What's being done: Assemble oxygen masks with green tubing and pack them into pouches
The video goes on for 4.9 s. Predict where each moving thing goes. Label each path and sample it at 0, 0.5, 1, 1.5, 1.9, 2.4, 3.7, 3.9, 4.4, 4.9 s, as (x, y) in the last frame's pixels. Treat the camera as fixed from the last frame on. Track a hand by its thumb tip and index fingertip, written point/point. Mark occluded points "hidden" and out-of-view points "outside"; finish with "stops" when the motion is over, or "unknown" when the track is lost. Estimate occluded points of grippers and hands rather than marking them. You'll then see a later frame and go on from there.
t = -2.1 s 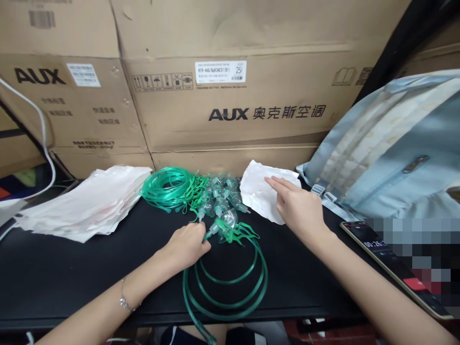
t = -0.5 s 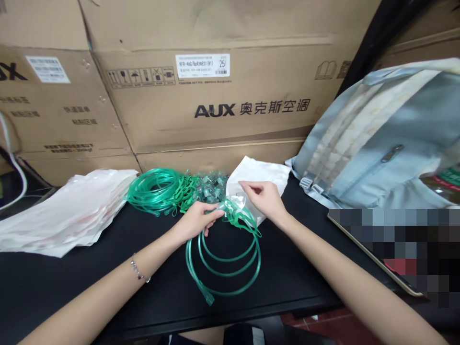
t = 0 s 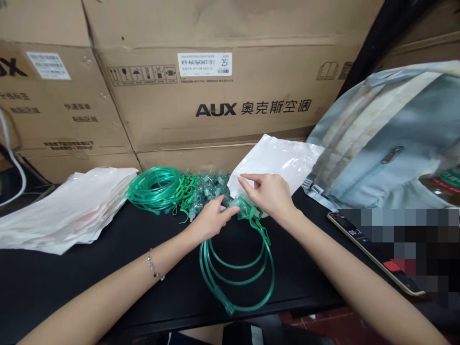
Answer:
white pouch with clear front: (277, 168) (264, 142) (235, 160) (229, 156) (203, 147) (205, 162) (185, 188) stops
oxygen mask with coiled green tubing: (237, 251) (231, 225) (229, 228) (231, 225) (233, 232) (232, 233) (233, 248) (233, 251) (233, 259) (229, 255)
left hand: (239, 206)/(228, 194) (231, 190)/(223, 196) (222, 191)/(212, 199) (221, 195)/(217, 195) (218, 194)/(213, 183) (213, 202)/(215, 193) (177, 210)/(154, 187) (184, 221)/(179, 204) (213, 242)/(213, 234) (212, 236)/(213, 229)
right hand: (241, 180)/(240, 177) (233, 193)/(228, 181) (252, 217)/(248, 212) (250, 210)/(245, 208) (249, 195)/(252, 207) (244, 194)/(249, 205) (230, 219)/(211, 218) (224, 221)/(217, 221) (246, 240)/(249, 236) (240, 236)/(236, 228)

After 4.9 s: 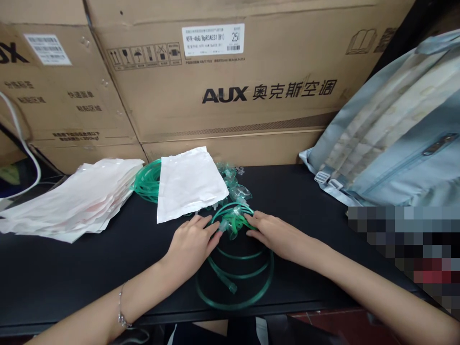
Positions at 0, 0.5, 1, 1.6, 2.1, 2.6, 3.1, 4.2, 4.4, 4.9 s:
white pouch with clear front: (189, 183) (189, 183) (189, 183) (189, 183) (189, 183) (189, 183) (182, 180) (194, 171) (196, 173) (190, 172)
oxygen mask with coiled green tubing: (236, 251) (239, 255) (242, 259) (242, 258) (230, 263) (227, 267) (216, 256) (195, 244) (192, 247) (196, 247)
left hand: (219, 231)/(220, 224) (219, 232)/(221, 224) (221, 231)/(221, 226) (222, 230)/(221, 220) (221, 225)/(223, 217) (223, 221)/(223, 227) (208, 215)/(214, 212) (179, 197)/(174, 205) (174, 196)/(172, 204) (179, 197)/(174, 206)
right hand: (249, 232)/(244, 223) (244, 220)/(245, 223) (245, 208)/(248, 206) (254, 249)/(260, 208) (251, 252)/(252, 213) (246, 245)/(246, 210) (196, 191)/(188, 187) (203, 194)/(196, 186) (202, 201)/(195, 193) (221, 232)/(222, 229)

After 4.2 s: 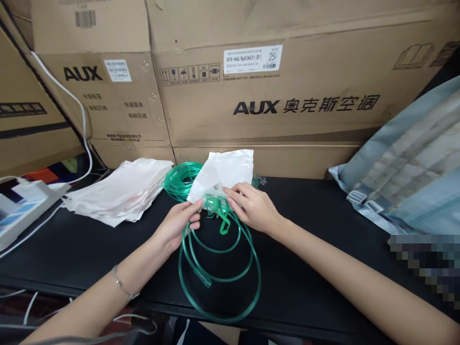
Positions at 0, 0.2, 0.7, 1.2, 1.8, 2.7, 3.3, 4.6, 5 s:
white pouch with clear front: (223, 177) (225, 179) (220, 178) (215, 177) (209, 180) (212, 175) (209, 186) (250, 210) (255, 232)
oxygen mask with coiled green tubing: (219, 247) (216, 249) (219, 251) (223, 245) (231, 243) (236, 239) (277, 218) (252, 149) (250, 187)
left hand: (208, 200)/(202, 207) (205, 199)/(200, 206) (209, 200)/(201, 208) (209, 202)/(205, 196) (214, 210)/(209, 206) (223, 217)/(217, 209) (212, 271)/(221, 259) (241, 155)/(237, 156) (231, 140)/(224, 128)
right hand: (231, 200)/(222, 192) (229, 206)/(221, 198) (243, 240)/(244, 238) (244, 222)/(242, 223) (246, 212)/(246, 215) (249, 205)/(250, 197) (261, 172)/(270, 181) (288, 152)/(274, 158) (282, 169)/(272, 178)

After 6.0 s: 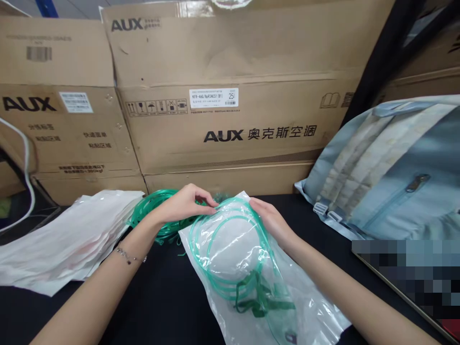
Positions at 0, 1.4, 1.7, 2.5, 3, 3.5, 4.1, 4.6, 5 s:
white pouch with clear front: (255, 283) (247, 295) (236, 288) (234, 288) (226, 277) (223, 256) (227, 227) (229, 218) (299, 204)
oxygen mask with coiled green tubing: (239, 266) (233, 289) (228, 276) (227, 276) (219, 262) (217, 242) (225, 214) (224, 207) (292, 199)
left hand: (218, 212)/(218, 211) (218, 238)/(211, 241) (216, 217)/(207, 215) (215, 217)/(208, 222) (211, 204)/(206, 202) (205, 189)/(201, 187) (201, 222)/(200, 210) (196, 221)/(194, 209) (202, 224)/(198, 210)
right hand: (246, 200)/(239, 202) (237, 212)/(232, 207) (240, 213)/(237, 208) (242, 211)/(237, 210) (239, 219)/(229, 214) (236, 233)/(230, 220) (246, 218)/(239, 209) (254, 212)/(248, 199) (318, 204)/(309, 201)

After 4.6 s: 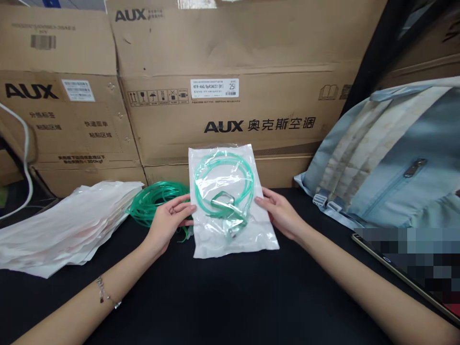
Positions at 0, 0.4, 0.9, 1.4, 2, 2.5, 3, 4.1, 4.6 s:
white pouch with clear front: (230, 201) (299, 194) (304, 209) (300, 209) stops
oxygen mask with coiled green tubing: (225, 192) (293, 189) (298, 206) stops
clear oxygen mask: hidden (240, 217) (240, 217) (240, 217) (240, 217) (240, 217) (240, 217) (224, 234) (221, 236)
left hand: (197, 205)/(194, 195) (203, 206)/(199, 197) (210, 218)/(208, 202) (206, 301)/(223, 253) unknown
right hand: (255, 197)/(249, 186) (318, 192)/(308, 190) (320, 194)/(317, 191) (242, 282)/(222, 245) unknown

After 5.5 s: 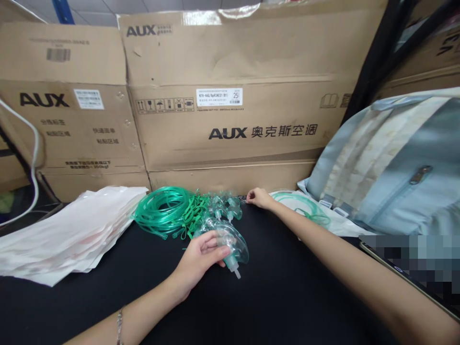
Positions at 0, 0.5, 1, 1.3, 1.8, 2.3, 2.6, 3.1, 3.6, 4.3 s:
clear oxygen mask: (231, 247) (232, 252) (236, 255) (243, 271) (245, 274) (245, 273) (248, 277) (238, 258) (236, 261) (238, 267)
small metal nose clip: (245, 198) (251, 197) (236, 238) (232, 254) (231, 262) (230, 259) (230, 256) (232, 250) (231, 249) (231, 256)
left hand: (233, 247)/(233, 237) (233, 246)/(234, 240) (236, 258)/(229, 233) (228, 259)/(233, 247) (231, 267)/(231, 270) (230, 265)/(229, 272) (228, 261)/(226, 266) (233, 252)/(230, 258) (230, 251)/(220, 252) (230, 258)/(220, 260)
right hand: (245, 199)/(244, 197) (250, 200)/(249, 196) (240, 239)/(239, 242) (234, 256)/(234, 262) (234, 260)/(233, 266) (235, 259)/(232, 265) (234, 275)/(237, 254) (233, 259)/(230, 241) (231, 267)/(229, 251) (231, 259)/(233, 256)

